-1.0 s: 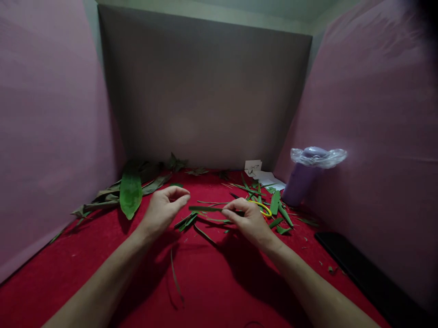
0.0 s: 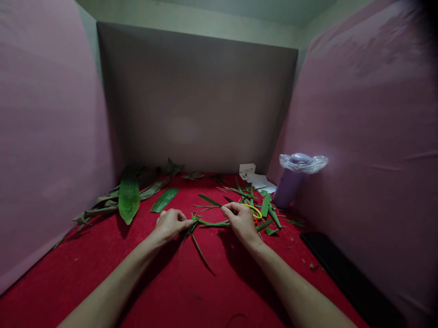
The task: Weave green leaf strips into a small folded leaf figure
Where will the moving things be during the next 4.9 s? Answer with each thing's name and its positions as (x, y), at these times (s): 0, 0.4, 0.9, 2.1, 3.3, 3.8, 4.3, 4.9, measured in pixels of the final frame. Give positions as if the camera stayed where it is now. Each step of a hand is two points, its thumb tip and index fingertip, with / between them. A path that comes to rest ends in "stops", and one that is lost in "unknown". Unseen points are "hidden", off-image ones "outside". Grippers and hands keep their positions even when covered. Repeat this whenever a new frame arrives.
woven green leaf figure: (192, 224) (194, 223) (197, 222) (200, 221) (202, 222) (201, 224) (201, 223) (204, 226)
left hand: (194, 221)/(187, 227) (197, 221)/(190, 229) (200, 227)/(192, 223) (206, 225)/(199, 223) (207, 225)/(206, 224) (206, 222)/(205, 226) (207, 220)/(203, 228) (202, 217)/(202, 223)
right hand: (223, 207)/(222, 213) (223, 207)/(224, 204) (222, 205)/(224, 201) (206, 219)/(209, 227) (206, 220)/(213, 225) (206, 219)/(211, 225) (209, 214)/(213, 226) (202, 232)/(205, 227)

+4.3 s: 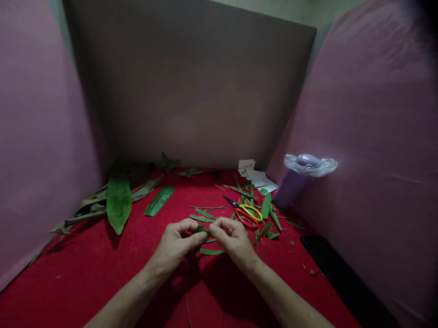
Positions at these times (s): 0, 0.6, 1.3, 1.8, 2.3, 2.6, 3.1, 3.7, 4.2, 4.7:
woven green leaf figure: (201, 234) (205, 237) (204, 232) (204, 232) (202, 230) (203, 232) (204, 230) (205, 230) (203, 230) (206, 249)
left hand: (209, 233)/(204, 241) (203, 230)/(203, 237) (201, 232)/(196, 230) (203, 231)/(195, 229) (201, 231)/(195, 220) (203, 234)/(196, 223) (208, 236)/(200, 232) (209, 236)/(201, 235) (207, 237)/(201, 236) (196, 248)/(214, 250)
right hand: (210, 226)/(215, 237) (203, 246)/(205, 238) (206, 234)/(205, 235) (205, 236)/(205, 242) (216, 228)/(209, 228) (208, 230)/(209, 236) (209, 230)/(214, 233) (206, 230)/(216, 233) (210, 236)/(215, 240) (220, 257)/(214, 259)

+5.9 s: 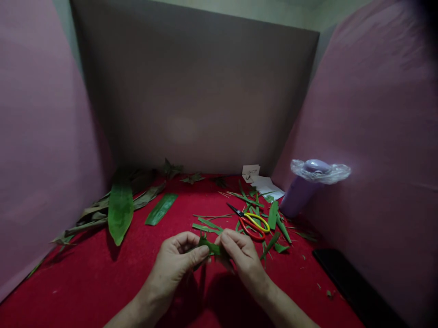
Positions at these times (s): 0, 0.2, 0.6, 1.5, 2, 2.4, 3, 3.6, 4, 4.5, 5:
woven green leaf figure: (209, 246) (208, 246) (208, 247) (209, 255) (201, 248) (199, 268) (196, 259) (197, 258) stops
narrow green leaf strip: (209, 223) (209, 223) (209, 223) (209, 223) (209, 223) (209, 223) (209, 223) (209, 223) (210, 228) (208, 242) (212, 239)
narrow green leaf strip: (209, 230) (209, 230) (209, 230) (209, 230) (209, 230) (209, 230) (206, 233) (207, 234) (207, 230) (206, 240) (209, 238)
left hand: (211, 249)/(203, 253) (209, 248)/(202, 252) (209, 247)/(201, 250) (213, 261)/(203, 258) (202, 251)/(195, 251) (201, 275)/(199, 267) (195, 265)/(192, 255) (198, 262)/(192, 256) stops
right hand: (220, 236)/(218, 252) (215, 244)/(209, 236) (211, 247)/(206, 251) (212, 260)/(217, 260) (229, 222)/(230, 231) (222, 231)/(221, 231) (217, 231)/(218, 226) (217, 232)/(219, 225) (219, 231)/(222, 225) (214, 232)/(217, 226) (221, 238)/(220, 236)

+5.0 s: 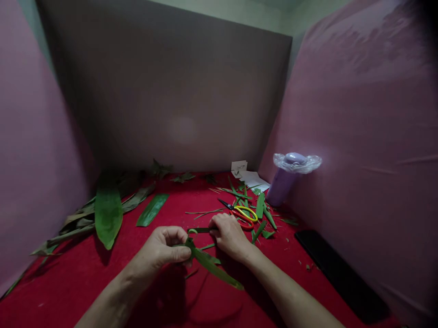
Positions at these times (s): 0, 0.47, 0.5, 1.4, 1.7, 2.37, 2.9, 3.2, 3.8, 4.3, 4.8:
woven green leaf figure: (192, 248) (194, 242) (194, 242) (200, 241) (203, 242) (205, 244) (205, 244) (204, 243) (204, 244) (201, 239) (202, 237)
narrow green leaf strip: (203, 230) (204, 232) (204, 232) (194, 225) (191, 232) (190, 234) (190, 234) (188, 233) (188, 233) (189, 236) (189, 236)
narrow green leaf strip: (201, 231) (204, 233) (205, 233) (192, 226) (187, 233) (188, 236) (188, 235) (187, 234) (187, 234) (188, 238) (186, 238)
left hand: (193, 252)/(188, 248) (194, 244)/(188, 244) (194, 244)/(188, 244) (203, 243)/(196, 244) (205, 246)/(204, 242) (206, 246)/(200, 238) (204, 242)/(199, 239) (202, 240)/(195, 236) (201, 239)/(195, 236) (200, 240)/(197, 240) (203, 240)/(199, 240)
right hand: (214, 232)/(212, 230) (216, 230)/(215, 231) (216, 230)/(214, 232) (207, 229)/(207, 233) (206, 233)/(205, 236) (207, 239)/(204, 240) (208, 236)/(206, 236) (207, 235)/(208, 238) (208, 235)/(207, 240) (205, 238)/(203, 244) (208, 233)/(202, 246)

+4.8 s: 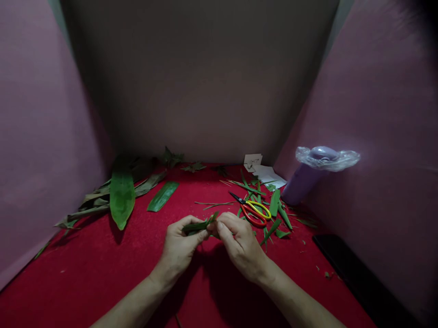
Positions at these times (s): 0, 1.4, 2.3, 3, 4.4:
woven green leaf figure: (211, 228) (208, 227) (207, 229) (204, 235) (208, 236)
left hand: (213, 232)/(209, 230) (209, 227)/(203, 226) (210, 229)/(204, 229) (209, 230)/(204, 229) (207, 223)/(207, 226)
right hand: (219, 224)/(212, 238) (216, 225)/(213, 228) (212, 233)/(209, 234) (212, 236)/(199, 228) (211, 226)/(217, 228)

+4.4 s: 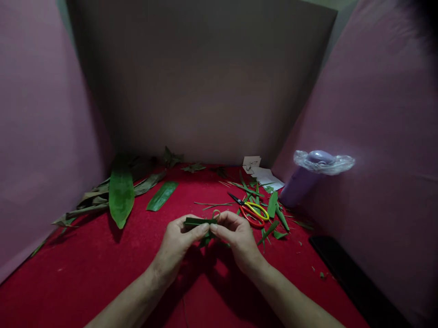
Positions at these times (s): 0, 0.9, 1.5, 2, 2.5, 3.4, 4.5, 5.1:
woven green leaf figure: (208, 235) (208, 237) (207, 238) (211, 238) (212, 242) (207, 265) (218, 251) (225, 235)
narrow green leaf strip: (201, 221) (201, 243) (200, 243) (201, 229) (201, 230) (193, 229) (195, 221) (206, 219)
narrow green leaf strip: (198, 225) (203, 246) (202, 247) (202, 240) (204, 245) (201, 287) (210, 271) (220, 241)
left hand: (208, 223)/(207, 225) (213, 230)/(207, 238) (211, 228)/(205, 237) (203, 217)/(208, 226) (207, 228)/(211, 223) (195, 216)/(195, 219) (188, 215)/(187, 216) (206, 224)/(206, 223)
right hand: (212, 226)/(217, 227) (210, 230)/(214, 226) (208, 228)/(213, 233) (214, 224)/(215, 230) (214, 227)/(214, 235) (204, 263)/(207, 256) (222, 248)/(220, 240) (228, 225)/(220, 216)

